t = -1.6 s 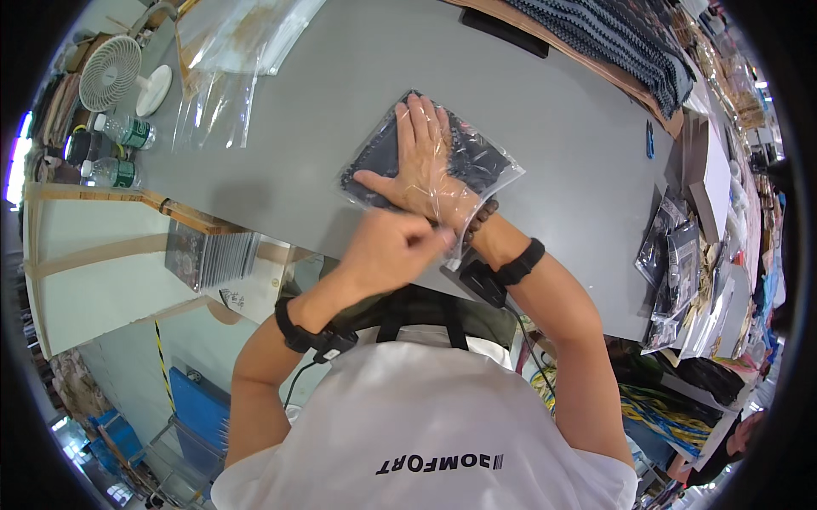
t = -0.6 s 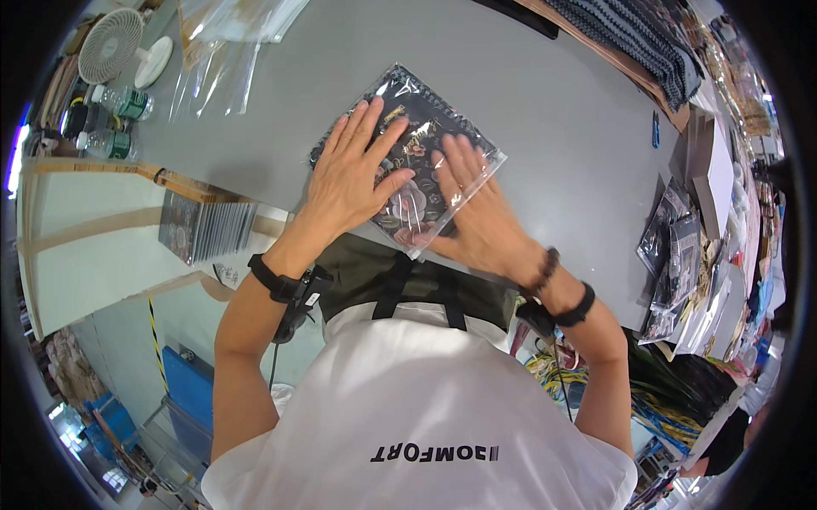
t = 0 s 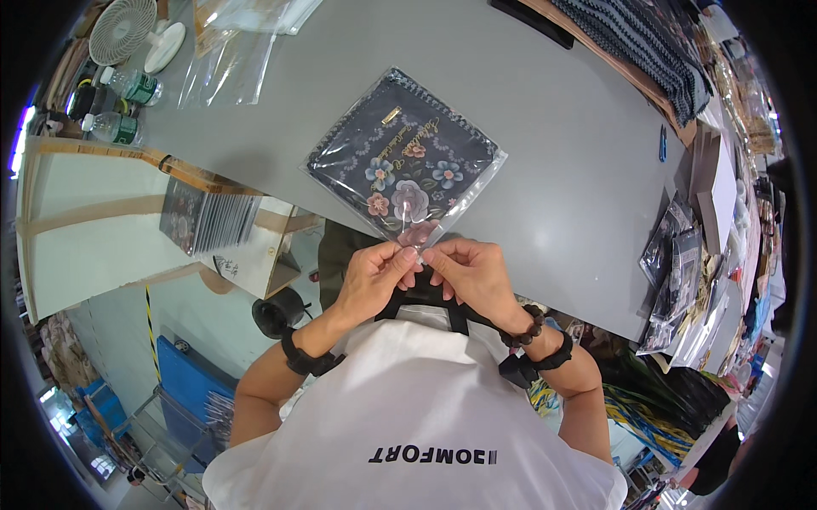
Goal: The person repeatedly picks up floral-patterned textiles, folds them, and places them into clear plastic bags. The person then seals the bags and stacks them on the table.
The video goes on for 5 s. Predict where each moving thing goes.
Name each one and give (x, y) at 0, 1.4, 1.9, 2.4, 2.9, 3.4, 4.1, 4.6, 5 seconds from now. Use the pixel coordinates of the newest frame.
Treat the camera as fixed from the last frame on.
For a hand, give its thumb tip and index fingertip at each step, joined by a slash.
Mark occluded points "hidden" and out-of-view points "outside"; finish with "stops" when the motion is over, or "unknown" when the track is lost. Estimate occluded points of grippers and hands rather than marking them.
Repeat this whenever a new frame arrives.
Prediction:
black floral scarf: (403, 156) (179, 209) hidden hidden hidden hidden hidden hidden hidden
clear plastic bag: (406, 158) (179, 209) hidden hidden hidden hidden hidden hidden hidden
left hand: (414, 252)/(415, 272) (196, 211)/(187, 203) (168, 166)/(166, 156) outside outside outside (696, 55)/(697, 40) (703, 33)/(692, 35) (695, 48)/(689, 60)
right hand: (426, 252)/(426, 259) (486, 218)/(490, 216) (598, 51)/(599, 54) (634, 13)/(637, 16) outside (645, 19)/(661, 16) (712, 99)/(714, 79) (696, 81)/(707, 64) (744, 154)/(752, 149)

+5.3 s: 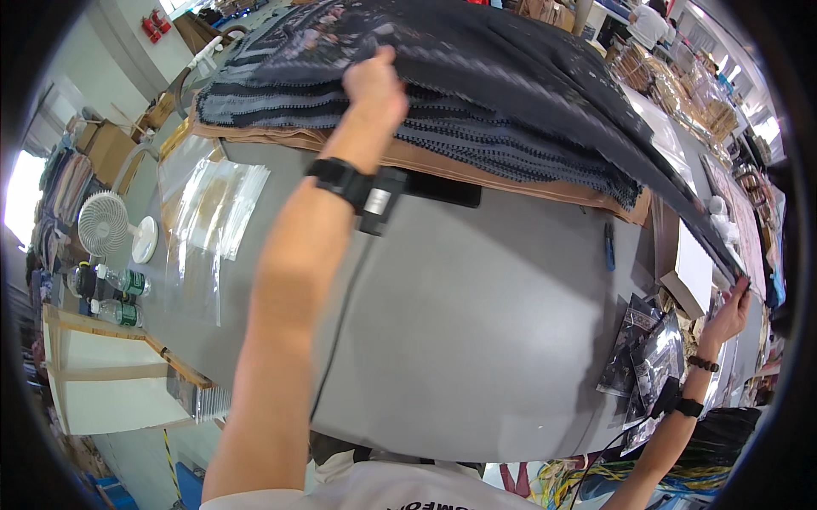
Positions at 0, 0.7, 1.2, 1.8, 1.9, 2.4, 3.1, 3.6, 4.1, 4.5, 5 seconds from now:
black floral scarf: (479, 57) (486, 96) (573, 288) (409, 315) (401, 381) (415, 357) (412, 333) (403, 367) (406, 379) (416, 379) (462, 379)
left hand: (390, 47)/(384, 54) (424, 146)/(415, 133) (311, 204)/(330, 166) (90, 130)/(107, 92) (41, 219)/(46, 173) (254, 426)/(262, 402) (257, 231)/(260, 224) (269, 275)/(261, 263) (222, 330)/(214, 312) (270, 354)/(267, 343) (448, 408)/(446, 387)
right hand: (742, 281)/(737, 281) (487, 187)/(467, 135) unknown

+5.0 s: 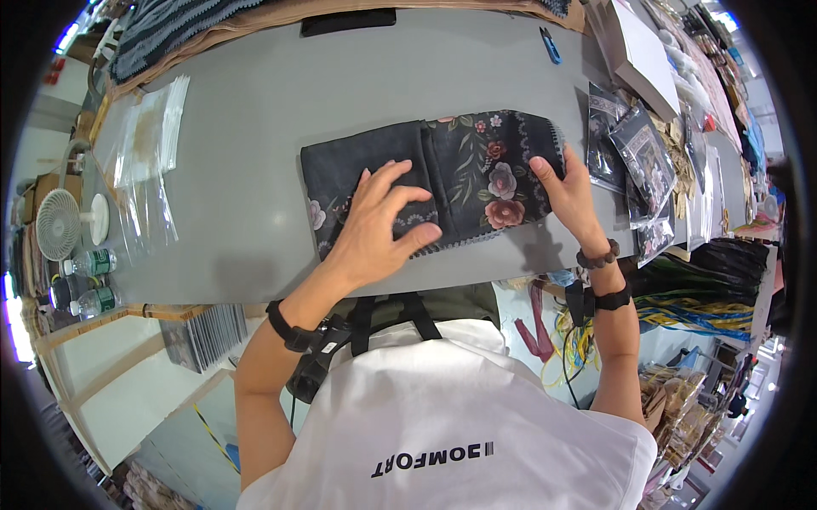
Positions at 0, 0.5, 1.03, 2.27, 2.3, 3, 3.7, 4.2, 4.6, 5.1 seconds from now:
black floral scarf: (431, 185) (388, 191) (446, 182) (447, 141) (447, 142) (449, 141) (445, 142) (427, 136) (427, 176) (396, 172)
clear plastic bag: (143, 207) (143, 207) (143, 207) (181, 170) (192, 164) (278, 166) (250, 181) (292, 194) (297, 182) (291, 195)
left hand: (427, 223)/(417, 200) (352, 197)/(359, 185) (447, 189)/(456, 167) (206, 206)/(204, 191) (219, 209)/(219, 194) (257, 250)/(253, 243) (268, 250)/(261, 252) (366, 215)/(379, 169) (356, 189)/(349, 170) (367, 218)/(366, 200)
right hand: (529, 161)/(532, 150) (419, 164)/(419, 149) (541, 153)/(538, 149) (409, 137)/(408, 102) (414, 128)/(412, 96) (286, 225)/(283, 213) (399, 134)/(392, 125) (378, 148)/(367, 104) (394, 187)/(371, 159) (359, 191)/(339, 154)

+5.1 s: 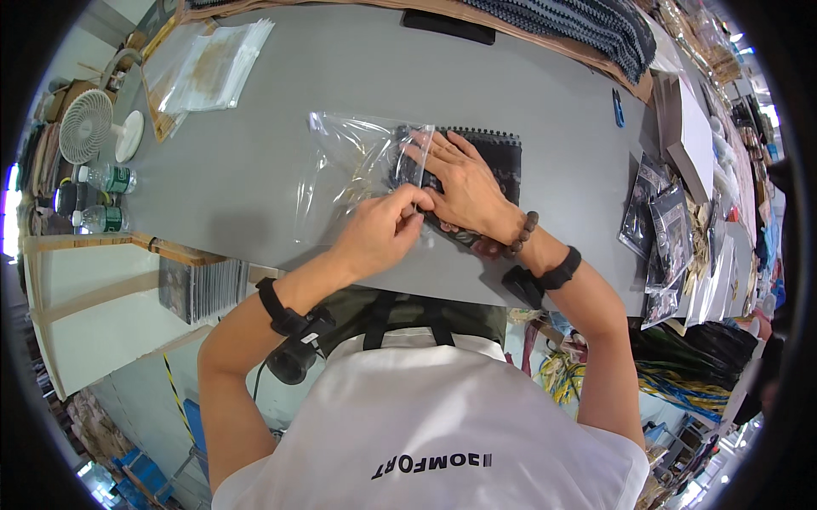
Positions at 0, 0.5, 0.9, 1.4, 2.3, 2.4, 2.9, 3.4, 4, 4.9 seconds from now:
black floral scarf: (460, 182) (387, 238) (412, 192) (384, 172) (351, 190) (365, 202) (394, 208) (384, 198) (338, 252) (176, 274)
clear plastic bag: (364, 172) (334, 196) (379, 160) (384, 172) (354, 192) (367, 204) (394, 211) (386, 200) (338, 253) (177, 274)
left hand: (423, 217)/(428, 200) (415, 189)/(410, 179) (397, 238)/(388, 248) (349, 169)/(343, 146) (346, 211)/(331, 175) (336, 236)/(319, 223) (378, 294)/(382, 308) (390, 287)/(395, 301) (318, 305)/(323, 292) (192, 285)/(186, 278)
right hand: (419, 189)/(410, 148) (346, 270)/(331, 233) (383, 182)/(394, 129) (349, 176)/(359, 115) (401, 244)/(387, 189) (425, 249)/(407, 218) (418, 311)/(405, 287) (401, 293)/(398, 299) (452, 251)/(454, 251) (476, 200)/(477, 195)

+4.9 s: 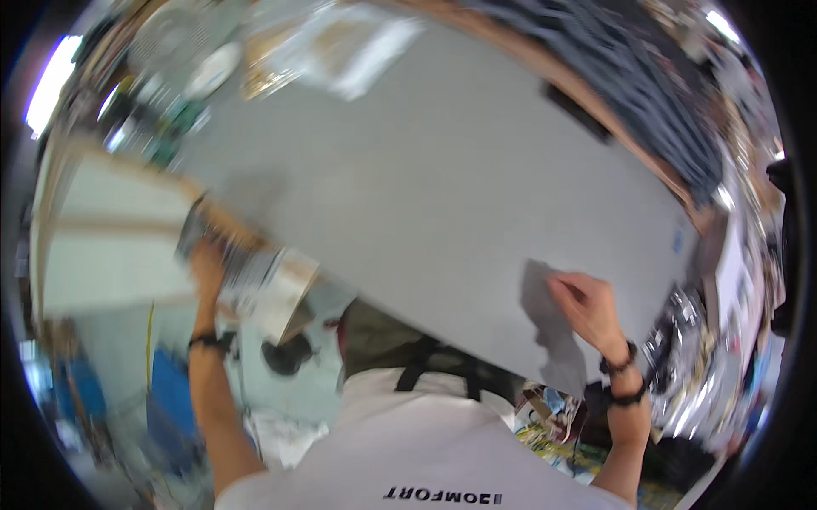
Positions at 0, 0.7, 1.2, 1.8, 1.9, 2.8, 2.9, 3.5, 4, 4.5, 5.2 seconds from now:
black floral scarf: hidden (618, 15) (624, 16) (628, 21) (627, 19) (639, 38) (631, 36) (651, 74) (687, 202) (576, 173) (525, 237)
left hand: (219, 249)/(215, 239) (487, 83)/(497, 76) (654, 86)/(653, 79) (645, 44)/(638, 50) (646, 39)/(638, 44) outside outside (602, 121)/(609, 109) (409, 54)/(431, 40) outside (325, 225)/(325, 211)
right hand: (553, 286)/(553, 280) (672, 100)/(671, 101) (693, 92)/(691, 94) (693, 114)/(691, 111) (710, 133)/(707, 127) (751, 271)/(755, 263) (749, 313)/(752, 306) (640, 166)/(661, 107) unknown

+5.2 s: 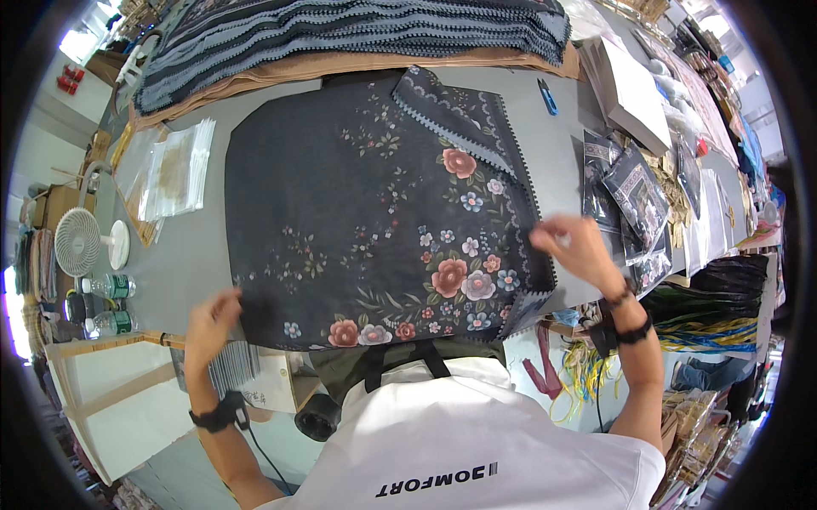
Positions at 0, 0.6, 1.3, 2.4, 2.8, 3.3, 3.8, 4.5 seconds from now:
black floral scarf: (383, 214) (379, 214) (384, 258) (394, 240) (392, 245) (390, 233) (395, 261) (445, 252)
left hand: (236, 307)/(236, 296) (238, 144)/(233, 148) (232, 223)/(217, 203) (233, 202)/(219, 191) (232, 205)/(219, 194) (234, 185)/(221, 184) (251, 327)/(240, 310) (450, 278)/(440, 260)
right hand: (538, 241)/(543, 235) (479, 93)/(484, 86) (497, 167)/(502, 147) (490, 142)/(494, 134) (522, 199)/(524, 191) (486, 96)/(489, 96) (551, 250)/(553, 249) (530, 233)/(551, 224)

